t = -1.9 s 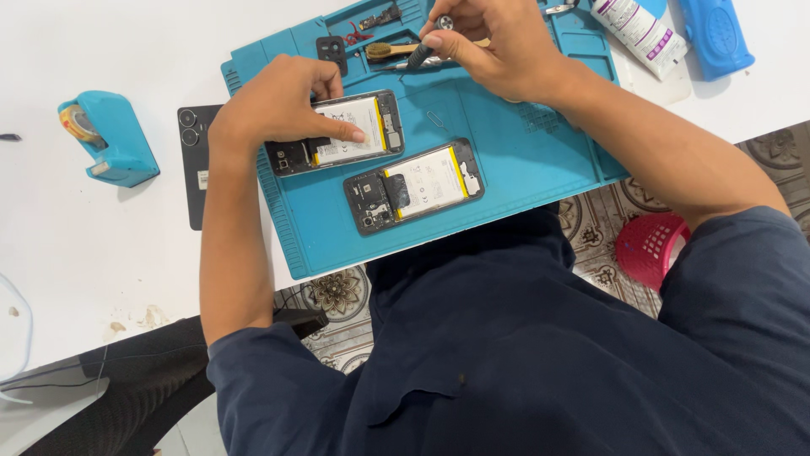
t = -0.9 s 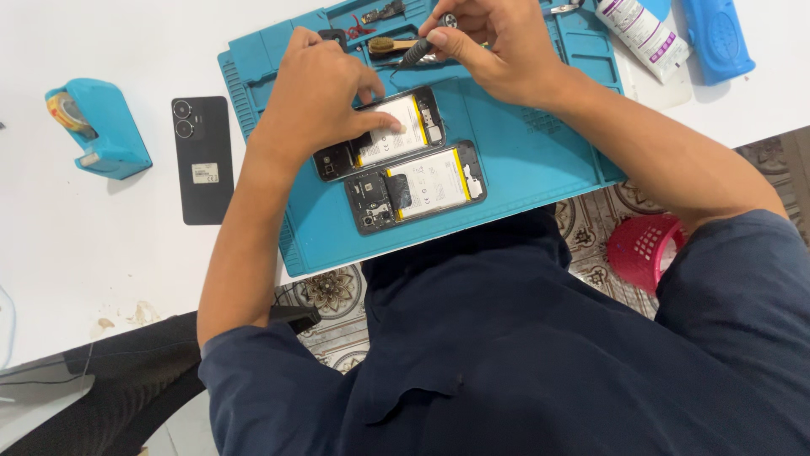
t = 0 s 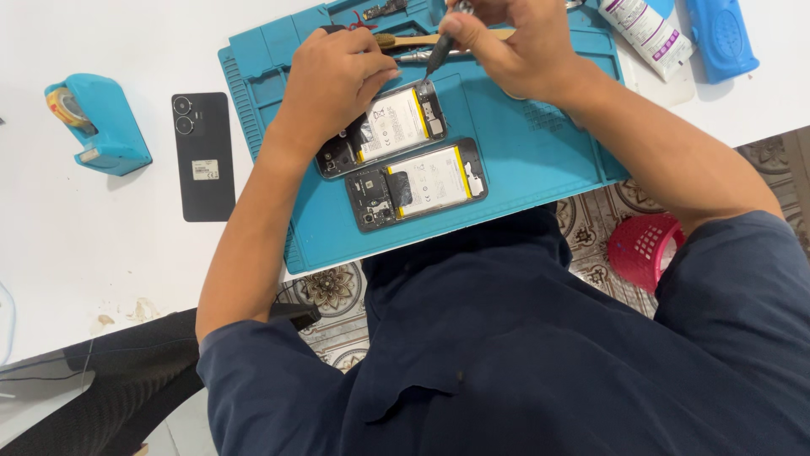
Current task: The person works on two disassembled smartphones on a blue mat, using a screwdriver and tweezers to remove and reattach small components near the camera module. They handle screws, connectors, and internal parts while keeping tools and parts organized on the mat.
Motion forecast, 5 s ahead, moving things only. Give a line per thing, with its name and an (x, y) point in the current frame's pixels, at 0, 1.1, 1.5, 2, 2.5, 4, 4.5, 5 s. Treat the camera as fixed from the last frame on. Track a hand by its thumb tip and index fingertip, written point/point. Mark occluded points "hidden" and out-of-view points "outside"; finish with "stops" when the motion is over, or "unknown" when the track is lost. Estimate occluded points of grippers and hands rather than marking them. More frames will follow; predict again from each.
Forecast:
dark precision screwdriver: (444, 44) (427, 68) (424, 61) (426, 61) (426, 59) (421, 48) (423, 56) (422, 63)
left hand: (396, 72)/(387, 68) (431, 89)/(410, 72) (405, 69)/(387, 78) (400, 62)/(412, 53) (390, 45)/(391, 73) (423, 88)/(423, 63) (426, 71)/(433, 48) (362, 67)/(392, 81)
right hand: (450, 25)/(458, 12) (434, 62)/(418, 39) (428, 59)/(445, 49) (430, 56)/(428, 42) (427, 57)/(437, 42) (422, 68)/(414, 20) (425, 50)/(435, 40) (421, 60)/(437, 53)

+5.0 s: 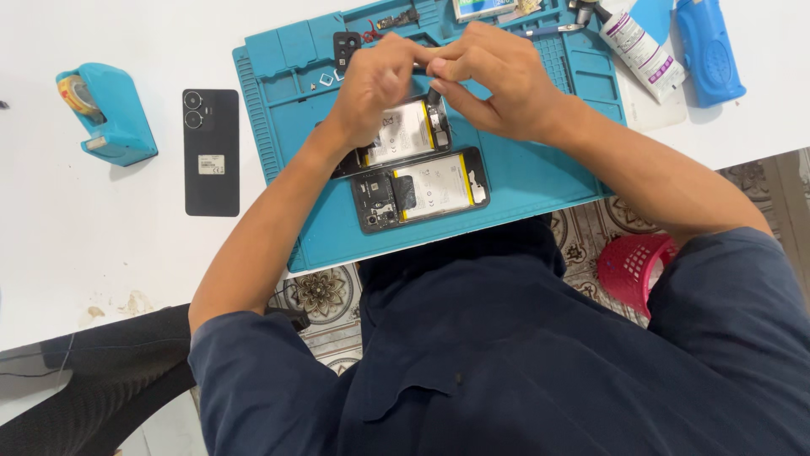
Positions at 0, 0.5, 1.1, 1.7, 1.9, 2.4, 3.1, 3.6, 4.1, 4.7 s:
dark precision screwdriver: (437, 80) (442, 74) (440, 75) (429, 63) (379, 74) (314, 73) (306, 92) (314, 103) (308, 105) (335, 75)
left hand: (382, 82)/(407, 96) (402, 71)/(405, 80) (400, 100)/(383, 91) (330, 42)/(321, 62) (287, 47)/(282, 63) (323, 119)/(313, 101) (327, 111)/(322, 95) (314, 129)/(299, 99) (312, 125)/(300, 101) (307, 110)/(312, 100)
right hand: (436, 77)/(452, 72) (442, 64)/(458, 58) (438, 68)/(452, 51) (429, 80)/(437, 35) (387, 88)/(378, 40) (319, 95)/(307, 60) (312, 94)/(302, 80) (316, 110)/(309, 98) (314, 113)/(304, 100) (332, 62)/(333, 49)

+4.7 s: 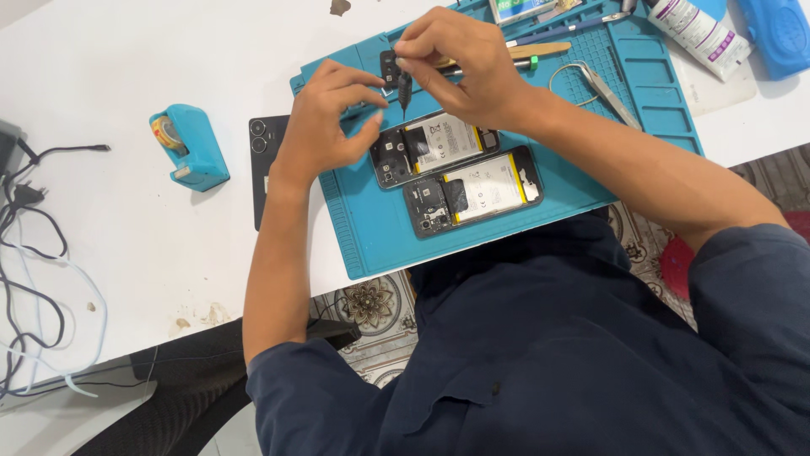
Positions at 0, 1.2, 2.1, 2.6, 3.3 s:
dark precision screwdriver: (405, 81) (392, 101) (382, 109) (385, 111) (387, 121)
left hand: (376, 118)/(380, 109) (400, 127)/(388, 114) (404, 130)/(394, 116) (395, 129)/(386, 109) (395, 150)/(353, 132)
right hand: (402, 69)/(403, 57) (389, 95)/(393, 86) (389, 116)/(378, 95) (387, 114)/(377, 99) (388, 129)/(389, 118)

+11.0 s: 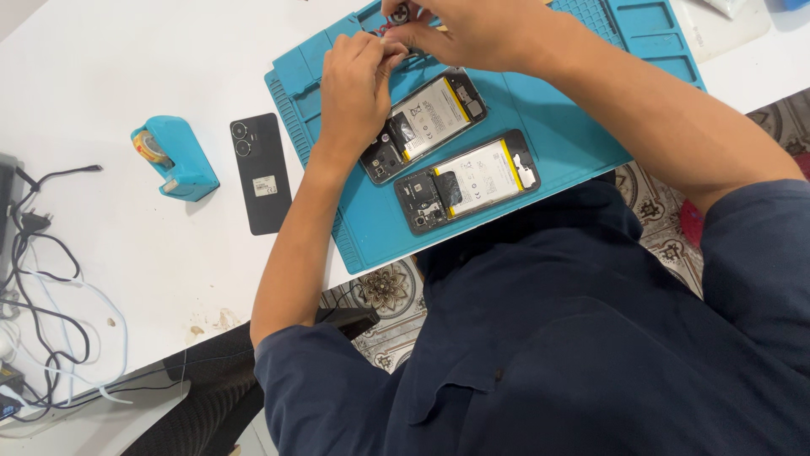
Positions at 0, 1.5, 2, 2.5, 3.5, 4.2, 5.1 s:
dark precision screwdriver: (402, 25) (396, 43) (401, 40) (407, 37) (368, 98) (363, 103) (338, 111)
left hand: (398, 54)/(399, 50) (409, 84)/(394, 69) (402, 82)/(399, 73) (407, 155)/(388, 107) (365, 126)/(359, 105) (363, 130)/(360, 108) (357, 139)/(349, 110)

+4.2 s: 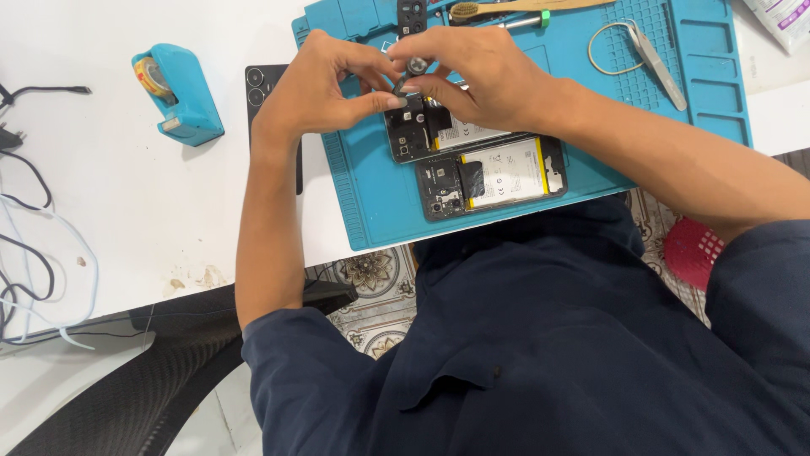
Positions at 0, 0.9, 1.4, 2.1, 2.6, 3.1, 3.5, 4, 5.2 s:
dark precision screwdriver: (409, 75) (382, 78) (385, 92) (374, 78) hidden hidden hidden hidden (380, 82)
left hand: (397, 104)/(397, 80) (388, 112)/(385, 80) (380, 120)/(385, 84) (384, 108)/(372, 88) (396, 115)/(376, 88) (392, 122)/(375, 92) (381, 122)/(379, 90) (383, 124)/(384, 89) (384, 118)/(376, 79)
right hand: (410, 89)/(400, 57) (404, 95)/(385, 70) (392, 103)/(393, 94) (378, 79)/(392, 62) (379, 90)/(373, 62) (381, 78)/(380, 57) (383, 77)/(397, 60) (375, 95)/(381, 61) (363, 74)/(382, 54)

